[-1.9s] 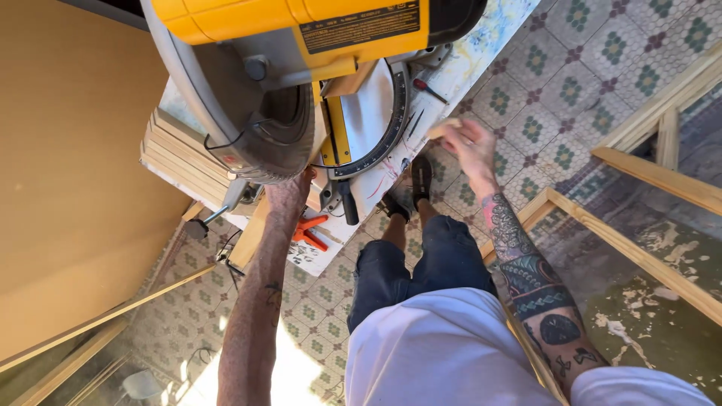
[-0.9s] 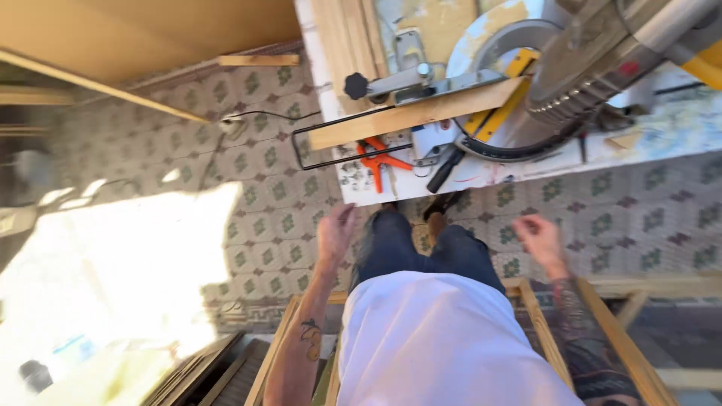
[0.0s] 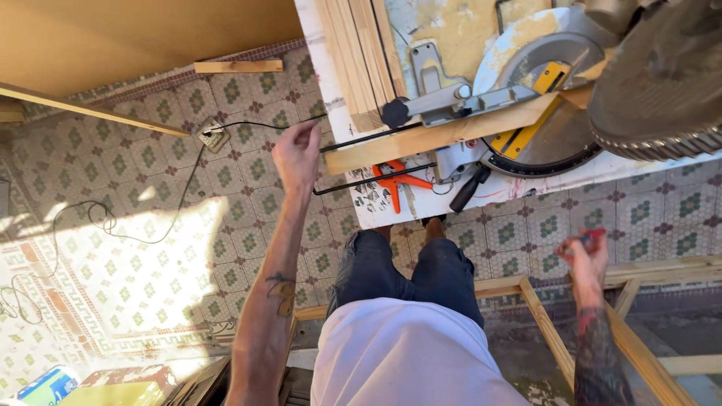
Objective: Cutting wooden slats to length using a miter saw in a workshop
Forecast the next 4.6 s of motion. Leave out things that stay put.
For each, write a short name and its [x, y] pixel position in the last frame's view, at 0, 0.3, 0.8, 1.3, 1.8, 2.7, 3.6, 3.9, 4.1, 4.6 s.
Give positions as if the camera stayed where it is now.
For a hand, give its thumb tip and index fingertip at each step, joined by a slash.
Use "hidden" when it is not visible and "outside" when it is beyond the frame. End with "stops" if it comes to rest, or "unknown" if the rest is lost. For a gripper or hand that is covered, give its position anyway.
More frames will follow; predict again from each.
short mitered wooden slat: [344, 62] [344, 62] [330, 61] [247, 92] [401, 276] [562, 267] [449, 252] [456, 252] [462, 273] [451, 265]
longer mitered wooden slat: [440, 135] [440, 135] [440, 135] [440, 135] [440, 135] [419, 190] [443, 273] [461, 273] [436, 281] [437, 274]
left hand: [320, 130]/[318, 125] [345, 66]/[330, 69] [330, 78]/[320, 66] [240, 82]/[286, 83] [415, 259]/[412, 271] [387, 193]/[387, 178] [468, 266]/[468, 233] [476, 264]/[478, 238] [427, 256]/[408, 222] [387, 230]/[357, 211]
right hand: [571, 242]/[578, 230] [553, 271]/[537, 283] [519, 286]/[509, 288] [451, 251]/[452, 249] [430, 267]/[418, 253] [556, 295]/[561, 265] [476, 274]/[459, 237] [486, 294]/[472, 244] [489, 298]/[478, 254] [479, 290]/[473, 246]

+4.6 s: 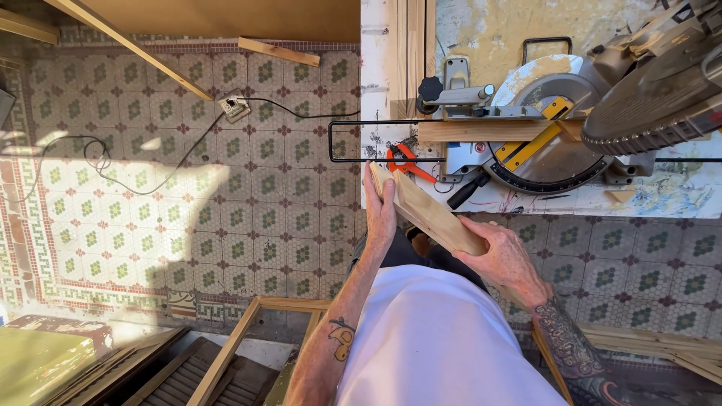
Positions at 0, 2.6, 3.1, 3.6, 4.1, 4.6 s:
short mitered wooden slat: [440, 221] hidden hidden hidden [299, 22] [299, 22]
longer mitered wooden slat: [426, 223] hidden hidden hidden [295, 7] [295, 7]
square-ended wooden slat: [279, 52] [279, 52] [265, 58] [257, 18] [235, 33] [342, 106]
left hand: [391, 180]/[367, 164] [294, 84]/[299, 81] [287, 84]/[289, 80] [281, 73]/[290, 72] [267, 83]/[274, 67] [357, 119]/[378, 98]

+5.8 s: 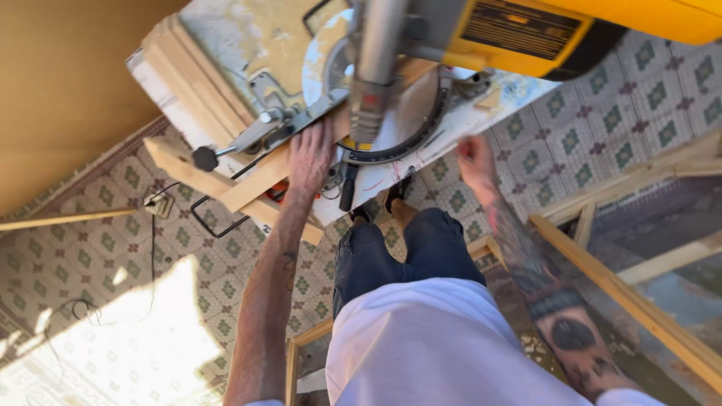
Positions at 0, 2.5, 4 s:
square-ended wooden slat: [305, 150] [293, 151] [285, 153]
yellow DeWalt miter saw head: [400, 45] [400, 45] [381, 88]
right hand: [458, 152]/[460, 144] [528, 185]/[537, 162] [431, 216]/[453, 200]

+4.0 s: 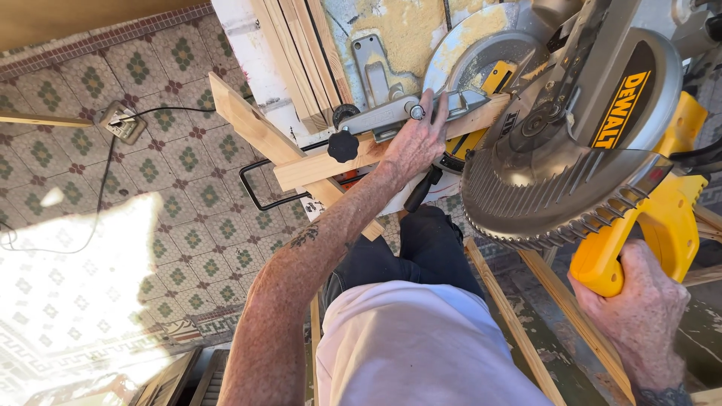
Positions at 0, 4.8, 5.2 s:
yellow DeWalt miter saw head: [581, 130] [624, 131] [580, 134]
left hand: [433, 144]/[435, 122] [450, 131]/[460, 114] [445, 131]/[449, 115]
right hand: [573, 268]/[617, 265] [634, 274]/[676, 235] [579, 262]/[615, 266]

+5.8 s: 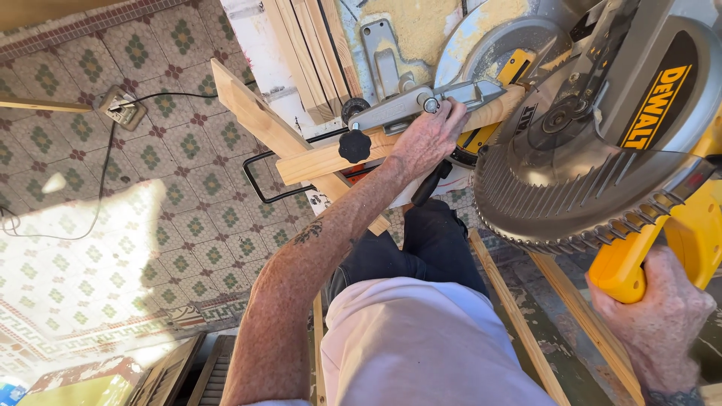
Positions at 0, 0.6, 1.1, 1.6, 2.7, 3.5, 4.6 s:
left hand: [449, 125]/[449, 109] [454, 127]/[462, 105] [452, 127]/[453, 110] [451, 129]/[457, 111] [453, 127]/[457, 107] [453, 127]/[465, 107] [452, 128]/[455, 113]
right hand: [593, 264]/[637, 273] [595, 263]/[635, 276] [591, 258]/[637, 278] [593, 257]/[634, 275] [590, 260]/[635, 278] [600, 258]/[639, 290] [581, 257]/[617, 280]

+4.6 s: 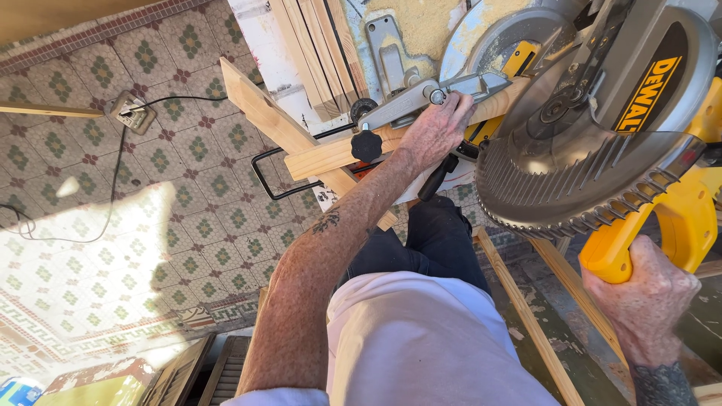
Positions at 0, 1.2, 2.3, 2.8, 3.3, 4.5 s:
square-ended wooden slat: [404, 131] [404, 132] [403, 129] [403, 131] [414, 125] [381, 133]
yellow DeWalt miter saw head: [598, 118] [591, 121] [600, 122] [713, 117] outside outside
left hand: [458, 120]/[460, 105] [459, 122]/[460, 105] [458, 119]/[467, 97] [458, 113]/[478, 94] [456, 118]/[481, 95] [423, 130]/[423, 114]
right hand: [590, 246]/[628, 267] [580, 245]/[613, 269] [584, 241]/[619, 247] outside unknown

